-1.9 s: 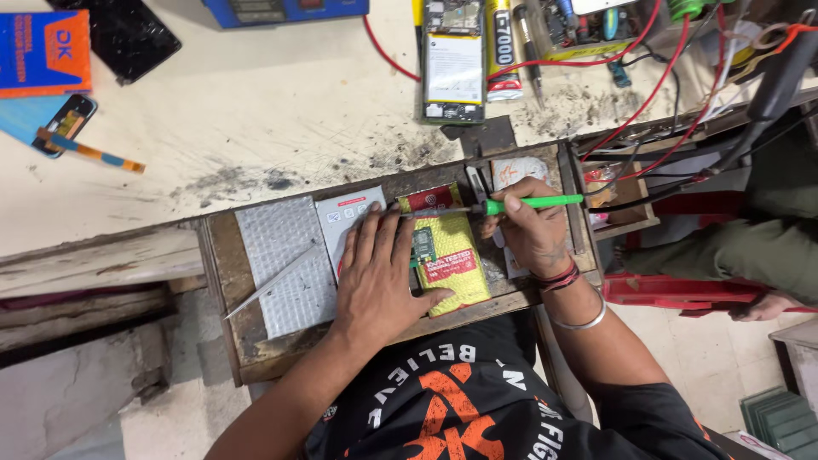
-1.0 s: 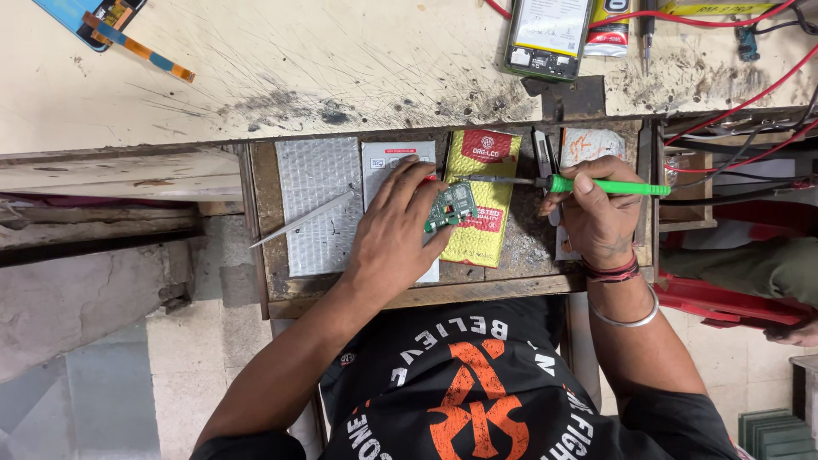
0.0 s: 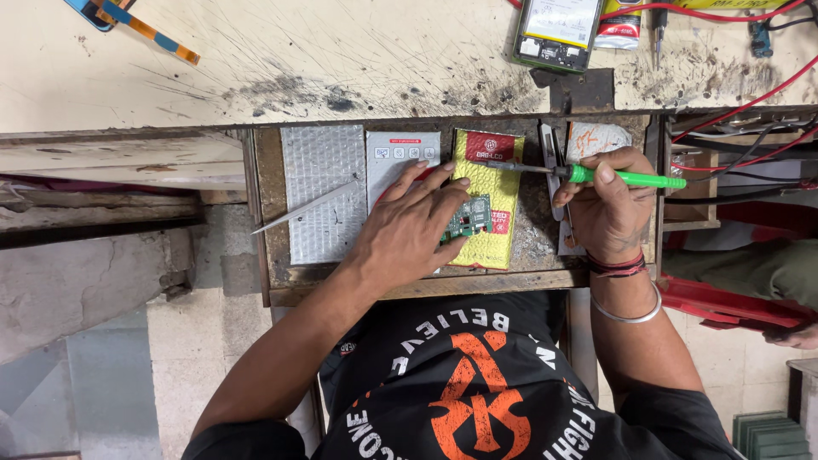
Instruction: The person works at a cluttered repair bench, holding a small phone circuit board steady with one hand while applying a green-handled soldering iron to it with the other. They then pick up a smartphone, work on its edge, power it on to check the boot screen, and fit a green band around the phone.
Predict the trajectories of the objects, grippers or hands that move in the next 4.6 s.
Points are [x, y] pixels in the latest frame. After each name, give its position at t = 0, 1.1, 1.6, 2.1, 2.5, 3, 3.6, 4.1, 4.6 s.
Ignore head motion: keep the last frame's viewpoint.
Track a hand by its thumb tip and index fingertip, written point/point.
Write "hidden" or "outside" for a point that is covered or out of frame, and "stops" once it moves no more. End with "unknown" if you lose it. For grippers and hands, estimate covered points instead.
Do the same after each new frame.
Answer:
green-handled soldering iron: [580, 174] [573, 201] [566, 195] [556, 184] [546, 170] [547, 163] [547, 167] [545, 162] [539, 170]
small green circuit board: [467, 217] [451, 210] [451, 209] [447, 204] [443, 194] [443, 191] [443, 192] [442, 191] [437, 197]
left hand: [466, 243]/[459, 196] [452, 230]/[449, 184] [451, 229]/[449, 186] [448, 222]/[448, 180] [444, 211]/[446, 169] [442, 209]/[443, 167] stops
right hand: [607, 169]/[596, 168] [585, 193]/[591, 199] [573, 188]/[577, 195] [560, 181]/[560, 186] [549, 161]/[547, 168] [548, 158]/[545, 162] [548, 156]/[546, 161] [548, 157]/[545, 164] [539, 168]/[540, 173]

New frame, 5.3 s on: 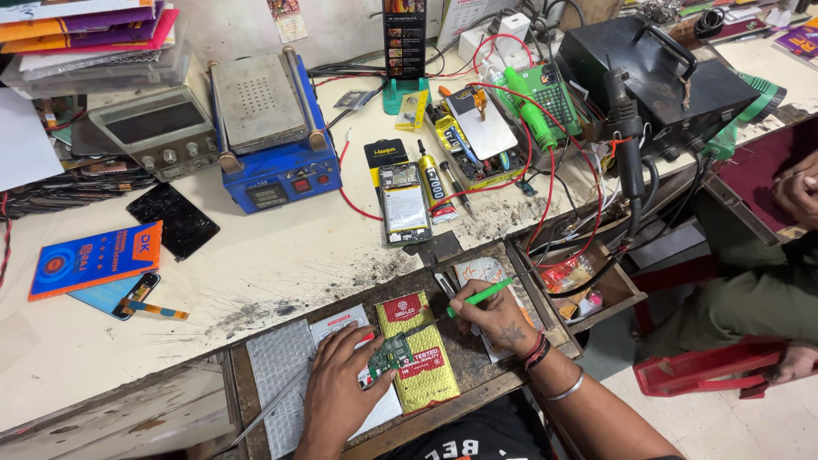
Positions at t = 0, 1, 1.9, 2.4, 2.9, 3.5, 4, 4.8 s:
green-handled soldering iron: [456, 309] [456, 310] [456, 310] [457, 313] [458, 314] [473, 317] [477, 319] [470, 323]
left hand: [390, 373]/[378, 335] [392, 375]/[380, 336] [392, 374]/[379, 333] [401, 381]/[387, 333] [395, 380]/[385, 343] [403, 384]/[391, 346] stops
right hand: [456, 306]/[459, 310] [457, 306]/[460, 311] [456, 307]/[459, 311] [456, 309]/[460, 313] [456, 312]/[459, 316] [473, 313]/[478, 316] [479, 314]/[483, 315] [470, 316]/[473, 320]

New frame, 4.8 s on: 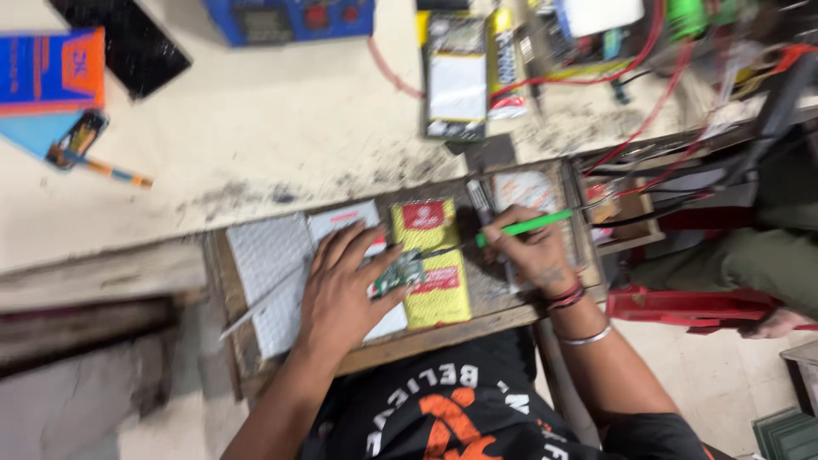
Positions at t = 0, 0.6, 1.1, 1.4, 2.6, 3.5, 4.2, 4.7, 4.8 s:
green-handled soldering iron: [488, 238] [478, 230] [470, 233] [469, 232] [475, 228] [494, 237] stops
small green circuit board: [396, 275] [392, 269] [382, 268] [380, 268] [392, 267] [398, 273] stops
left hand: [405, 291]/[398, 251] [399, 286]/[392, 245] [388, 284]/[384, 241] [386, 284]/[383, 241] [399, 285]/[392, 243] [406, 292]/[398, 249] stops
right hand: [491, 231]/[492, 236] [477, 226]/[481, 230] [467, 229]/[468, 232] [470, 228]/[470, 231] [474, 225]/[476, 229] [496, 230]/[500, 232] stops

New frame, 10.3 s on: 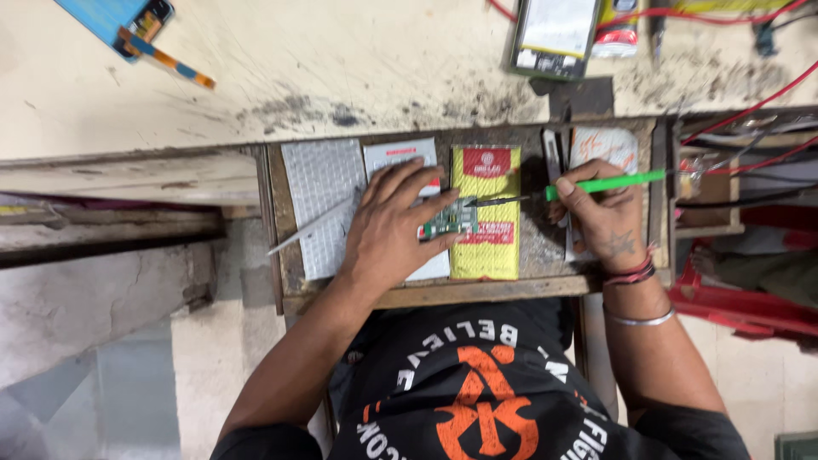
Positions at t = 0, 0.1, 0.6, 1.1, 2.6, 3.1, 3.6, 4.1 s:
green-handled soldering iron: [557, 192] [556, 191] [553, 177] [545, 173] [538, 177] stops
small green circuit board: [450, 221] [449, 218] [450, 208] [445, 204] stops
left hand: [456, 240]/[452, 196] [456, 238]/[453, 194] [457, 228]/[455, 183] [453, 225]/[452, 176] [448, 225]/[454, 163] stops
right hand: [562, 186]/[564, 191] [561, 184]/[563, 190] [557, 170]/[556, 178] [548, 164]/[546, 170] [539, 171]/[538, 178] stops

